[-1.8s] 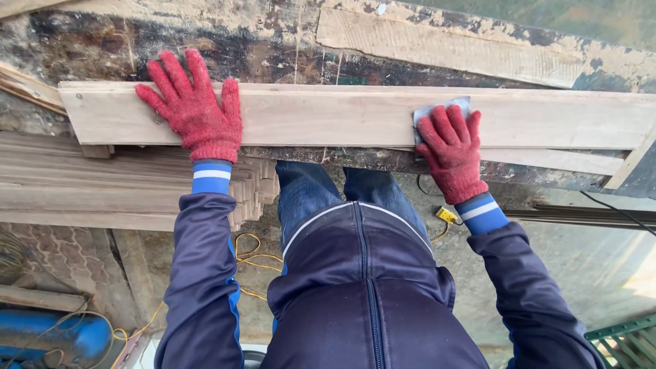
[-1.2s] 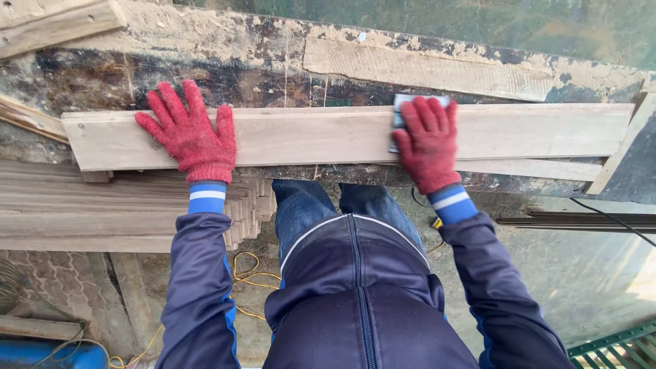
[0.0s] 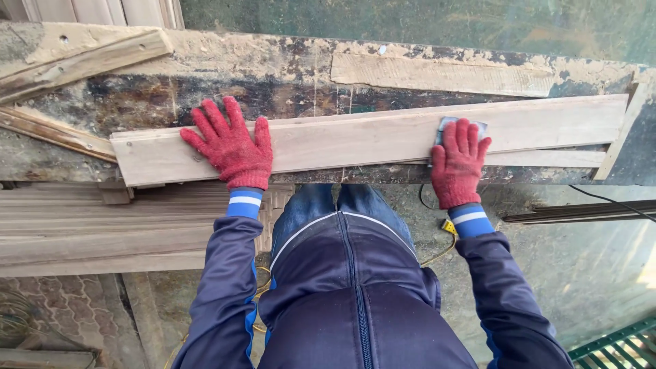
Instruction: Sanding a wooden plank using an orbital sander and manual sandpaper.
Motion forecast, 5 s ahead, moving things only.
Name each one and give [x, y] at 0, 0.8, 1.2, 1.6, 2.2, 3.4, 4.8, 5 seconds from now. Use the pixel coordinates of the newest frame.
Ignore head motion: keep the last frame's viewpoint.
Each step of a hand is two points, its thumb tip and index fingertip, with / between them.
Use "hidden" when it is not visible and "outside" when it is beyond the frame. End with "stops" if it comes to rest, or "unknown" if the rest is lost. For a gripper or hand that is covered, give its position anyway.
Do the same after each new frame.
blue-gray sandpaper sheet: [458, 141] [421, 140] [335, 129] [417, 118] [424, 116] [459, 122] [279, 138] [221, 135]
left hand: [266, 120]/[229, 100] [243, 106]/[195, 87] [222, 107]/[170, 85] [223, 107]/[172, 87] [220, 107]/[172, 88] [205, 114]/[166, 95] [171, 114]/[119, 97] [168, 113]/[116, 93]
right hand: [435, 148]/[447, 123] [401, 123]/[409, 92] [288, 115]/[293, 70] [390, 93]/[407, 57] [408, 86]/[430, 54] [448, 90]/[468, 63] [282, 105]/[251, 80] [192, 112]/[163, 87]

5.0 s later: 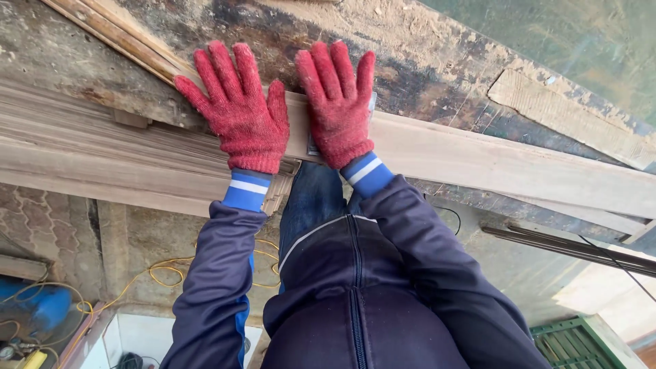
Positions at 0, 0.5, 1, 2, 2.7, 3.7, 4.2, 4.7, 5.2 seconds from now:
blue-gray sandpaper sheet: [339, 126] [429, 145] [509, 159] [598, 188] [588, 175] [540, 169] [607, 189] [614, 189] [489, 169]
left hand: [282, 82]/[243, 46] [284, 79]/[244, 44] [283, 79]/[245, 46] [433, 107]/[418, 87] [463, 117]/[464, 94] [468, 119]/[465, 94] [470, 119]/[467, 94] [468, 118]/[466, 95] [463, 118]/[457, 93]
right hand: [309, 88]/[300, 54] [443, 103]/[455, 80] [535, 127]/[561, 110] [614, 156]/[643, 145] [578, 138]/[604, 123] [513, 139]/[534, 121] [621, 156]/[638, 139] [619, 161]/[637, 140] [465, 131]/[489, 117]

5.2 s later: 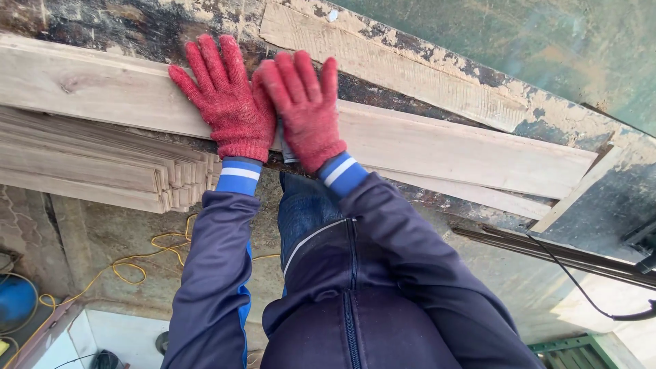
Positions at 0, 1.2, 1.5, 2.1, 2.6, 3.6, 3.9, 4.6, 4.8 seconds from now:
blue-gray sandpaper sheet: [304, 132] [466, 150] [472, 158] [511, 166] [569, 184] [554, 170] [500, 158] [505, 165] [566, 190]
left hand: [263, 71]/[228, 36] [268, 74]/[234, 44] [286, 104]/[250, 74] [393, 152]/[364, 119] [396, 152]/[365, 120] [395, 151]/[365, 119] [396, 150]/[364, 119] [394, 150]/[363, 116] [405, 151]/[377, 117]
right hand: [280, 90]/[260, 63] [469, 103]/[497, 92] [465, 159]/[469, 148] [462, 200]/[479, 168] [514, 211]/[537, 182] [513, 194]/[525, 168] [454, 190]/[472, 159] [465, 198]/[478, 167] [525, 216]/[538, 188]

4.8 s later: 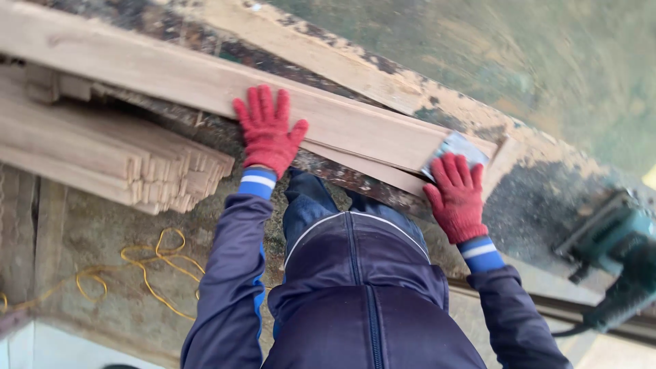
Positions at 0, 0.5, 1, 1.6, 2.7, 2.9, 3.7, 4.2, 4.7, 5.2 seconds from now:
blue-gray sandpaper sheet: [454, 162] [347, 127] [194, 74] [169, 71] [199, 81] [199, 79] [219, 95] [121, 67] [68, 47] [118, 71]
left hand: [306, 122]/[282, 92] [194, 117]/[173, 90] [130, 117]/[128, 85] [126, 119]/[121, 83] [128, 123]/[123, 89] [126, 123]/[121, 89] [123, 127]/[122, 94] [43, 80]/[15, 55] outside outside
right hand: [422, 189]/[433, 163] [327, 161]/[329, 134] [166, 114]/[172, 78] [138, 109]/[150, 77] [164, 112]/[174, 78] [173, 106]/[183, 72] [204, 124]/[210, 98] [110, 108]/[109, 82] [60, 94]/[50, 67] [100, 108]/[88, 79]

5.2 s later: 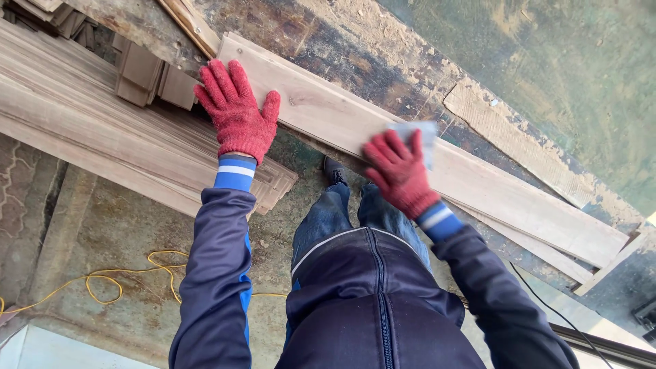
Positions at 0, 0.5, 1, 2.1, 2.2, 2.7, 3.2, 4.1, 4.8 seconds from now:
blue-gray sandpaper sheet: [410, 147] [340, 119] [406, 153] [355, 112] [325, 97] [385, 135] [410, 127] [422, 153] [410, 162]
left hand: [275, 92]/[231, 62] [279, 94]/[236, 63] [280, 92]/[237, 62] [278, 92]/[237, 62] [277, 93]/[237, 62] [263, 111]/[247, 69] [266, 106]/[248, 66] [262, 104]/[246, 62] [327, 80]/[311, 51]
right hand: [365, 170]/[364, 142] [347, 163]/[353, 122] [384, 186]/[393, 148] [330, 157]/[341, 112] [303, 147]/[310, 96] [359, 179]/[370, 135] [379, 163]/[396, 126] [386, 186]/[406, 150] [378, 194]/[395, 159]

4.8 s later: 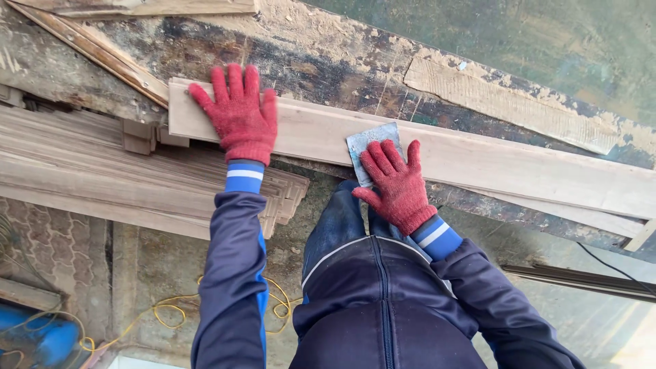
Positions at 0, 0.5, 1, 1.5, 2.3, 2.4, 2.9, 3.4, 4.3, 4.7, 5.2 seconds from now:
blue-gray sandpaper sheet: [376, 154] [387, 141] [386, 129] [307, 111] [382, 129] [463, 144] [391, 120] [492, 147] [628, 187] [552, 172] [536, 156]
left hand: [273, 90]/[250, 65] [273, 82]/[248, 58] [268, 80]/[247, 55] [263, 82]/[242, 57] [260, 78]/[230, 53] [261, 77]/[233, 53] [267, 78]/[237, 51] [414, 110]/[416, 74] [451, 118]/[436, 90] stops
right hand: [353, 194]/[362, 153] [367, 185]/[373, 142] [366, 174]/[373, 128] [294, 158]/[294, 113] [361, 166]/[371, 127] [434, 165]/[453, 133] [366, 158]/[378, 122] [456, 177]/[476, 147] [607, 200]/[613, 181] [535, 197]/[542, 176] [517, 184]/[523, 163]

